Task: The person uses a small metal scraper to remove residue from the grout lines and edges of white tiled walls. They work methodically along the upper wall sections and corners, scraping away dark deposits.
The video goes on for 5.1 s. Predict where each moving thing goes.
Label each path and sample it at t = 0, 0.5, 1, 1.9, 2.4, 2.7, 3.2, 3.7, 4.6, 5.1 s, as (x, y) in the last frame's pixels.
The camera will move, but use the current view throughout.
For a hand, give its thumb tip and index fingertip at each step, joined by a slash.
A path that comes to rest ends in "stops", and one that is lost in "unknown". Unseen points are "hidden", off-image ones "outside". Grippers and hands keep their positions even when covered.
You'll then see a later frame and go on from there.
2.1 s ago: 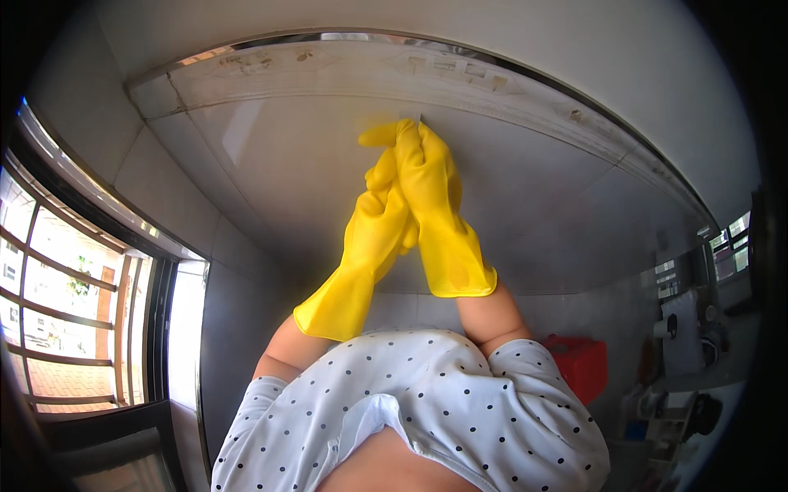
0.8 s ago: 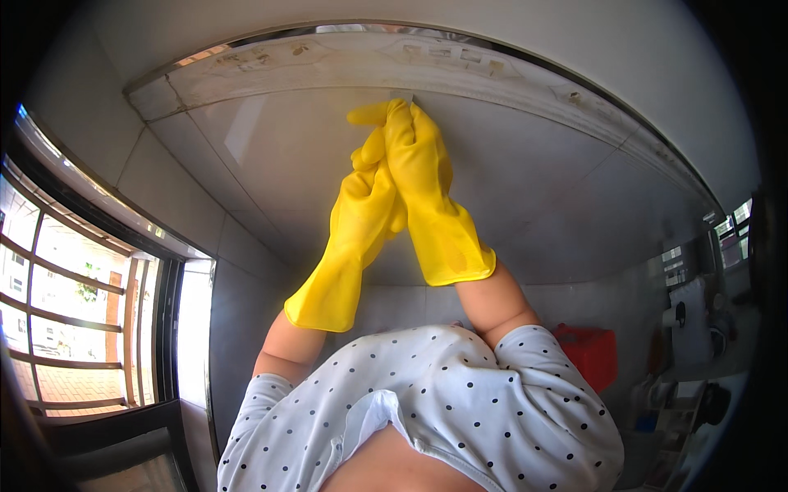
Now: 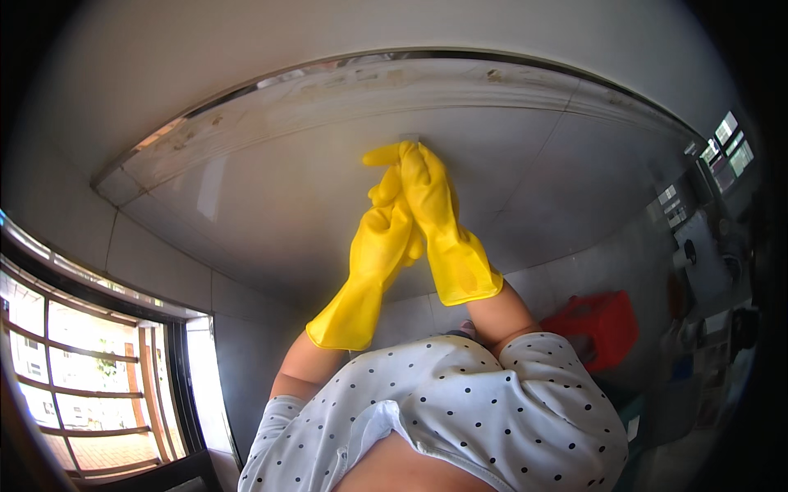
small metal scraper with red handle: (410, 140) (457, 126) (452, 124) (467, 117) (469, 119) (468, 117) (474, 117) (479, 117) stops
left hand: (407, 200)/(423, 209) (457, 183)/(458, 189) (450, 186)/(457, 190) (469, 179)/(470, 185) (472, 178)/(471, 179) (471, 180)/(470, 182) (477, 177)/(477, 179) (482, 180)/(479, 177) (486, 181)/(486, 184) (485, 176)/(479, 171)
right hand: (409, 145)/(377, 162) (463, 129)/(429, 147) (460, 126)/(427, 148) (478, 122)/(444, 145) (479, 121)/(445, 147) (479, 123)/(447, 146) (482, 123)/(451, 145) (491, 120)/(457, 145) stops

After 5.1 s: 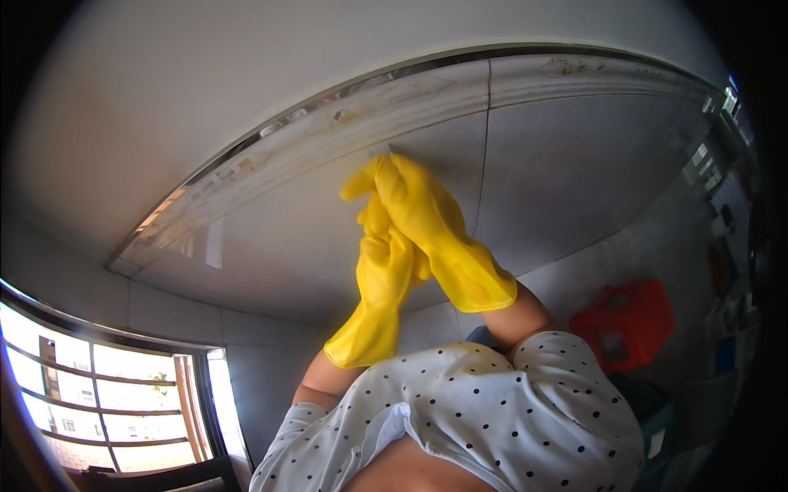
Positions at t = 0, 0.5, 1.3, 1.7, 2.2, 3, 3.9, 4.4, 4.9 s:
small metal scraper with red handle: (380, 151) (389, 158) (397, 148) (382, 152) (403, 144) (440, 133) (436, 147) (376, 156) (351, 169)
left hand: (402, 212)/(407, 202) (403, 221)/(415, 220) (423, 213)/(426, 209) (415, 211)/(418, 208) (425, 214)/(425, 204) (465, 202)/(464, 196) (451, 217)/(457, 223) (348, 320)/(366, 318) (327, 334)/(344, 331)
right hand: (379, 159)/(359, 191) (383, 161)/(358, 189) (393, 156)/(374, 193) (385, 157)/(363, 194) (400, 147)/(374, 184) (447, 130)/(417, 166) (444, 145)/(412, 181) (362, 170)/(338, 200) (350, 169)/(333, 209)

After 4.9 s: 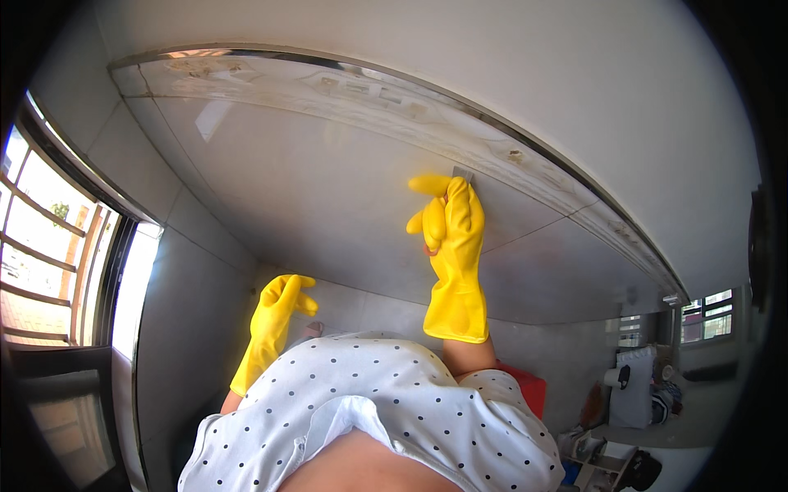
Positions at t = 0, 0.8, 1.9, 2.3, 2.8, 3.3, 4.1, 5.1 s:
small metal scraper with red handle: (462, 176) (476, 174) (330, 122) (295, 128) (298, 131) (290, 123) (249, 167) (121, 190)
left hand: (296, 279)/(309, 283) (308, 281)/(321, 287) (238, 278)/(254, 282) (269, 206)/(287, 202) (276, 208)/(291, 196) (274, 195)/(284, 191) (246, 248)/(269, 259) (213, 351)/(223, 347)
right hand: (465, 177)/(414, 189) (481, 183)/(437, 187) (324, 131)/(292, 143) (284, 131)/(264, 144) (280, 127)/(267, 136) (272, 118)/(253, 131) (240, 173)/(230, 178) (129, 184)/(116, 210)

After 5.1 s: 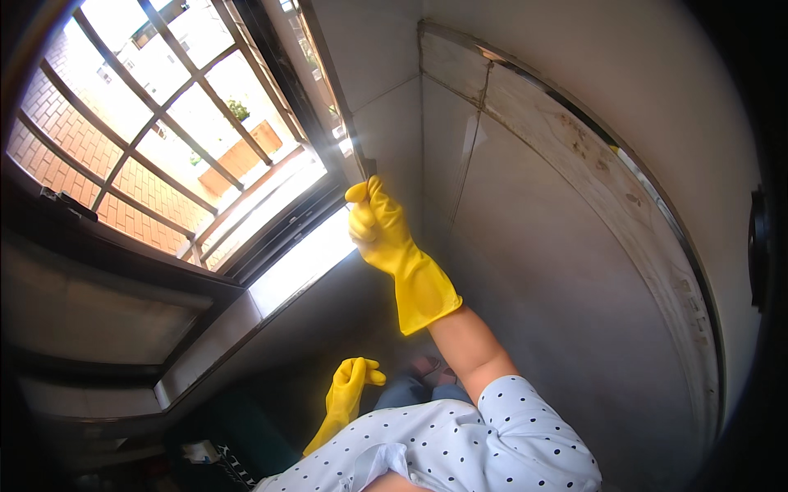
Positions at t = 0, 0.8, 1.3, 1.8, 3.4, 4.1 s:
small metal scraper with red handle: (368, 172) (377, 104) (379, 100) (420, 287) (420, 353) (391, 238)
left hand: (361, 363)/(372, 364) (342, 377)/(355, 375) (338, 364)/(351, 361) (415, 314)/(433, 267) (400, 366)/(409, 365) (289, 288)/(278, 282)
right hand: (382, 172)/(351, 190) (368, 115)/(358, 105) (391, 95)/(359, 110) (417, 302)/(420, 292) (427, 354)/(418, 353) (394, 240)/(376, 245)

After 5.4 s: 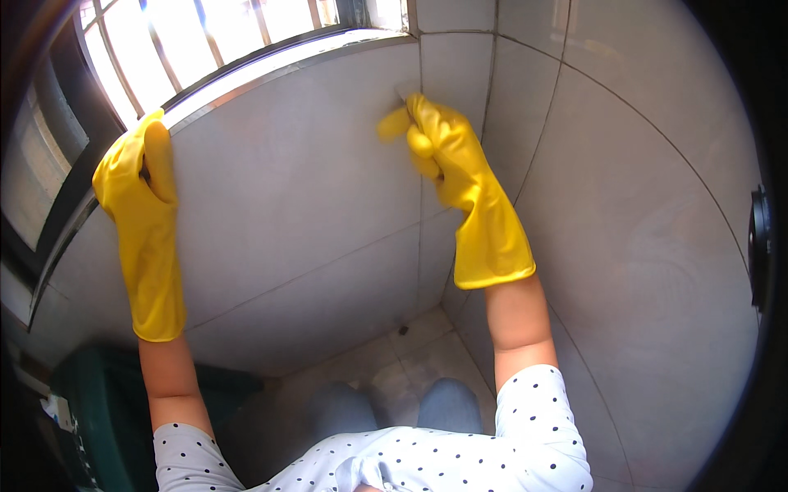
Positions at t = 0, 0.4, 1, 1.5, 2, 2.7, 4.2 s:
small metal scraper with red handle: (408, 96) (413, 83) (404, 86) (400, 84) (407, 83) (399, 75) (389, 69)
right hand: (416, 92)/(386, 128) (423, 82)/(394, 102) (411, 83)/(388, 116) (409, 86)/(379, 119) (413, 85)/(383, 112) (406, 78)/(374, 105) (393, 62)/(358, 78)

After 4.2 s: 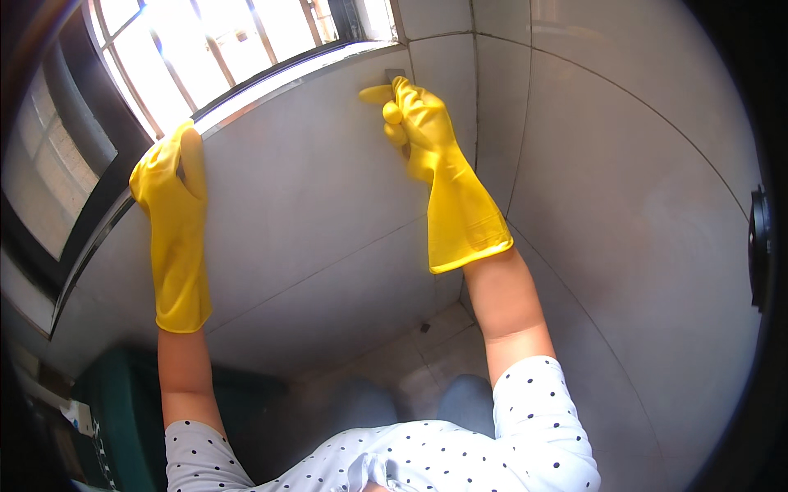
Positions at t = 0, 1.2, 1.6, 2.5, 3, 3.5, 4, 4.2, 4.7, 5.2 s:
small metal scraper with red handle: (395, 79) (429, 63) (465, 86) (444, 100) (451, 95) (445, 89) (454, 89) (451, 90) (443, 58) (417, 156)
left hand: (201, 130)/(190, 127) (300, 89)/(284, 72) (291, 88)/(280, 72) (285, 95)/(272, 81) stops
right hand: (399, 72)/(369, 89) (434, 62)/(403, 66) (462, 91)/(444, 86) (449, 101)/(430, 95) (446, 100)/(435, 91) (444, 96)/(436, 85) (444, 95)/(445, 86) (441, 90)/(443, 90) (434, 72)/(426, 55) (421, 152)/(388, 161)

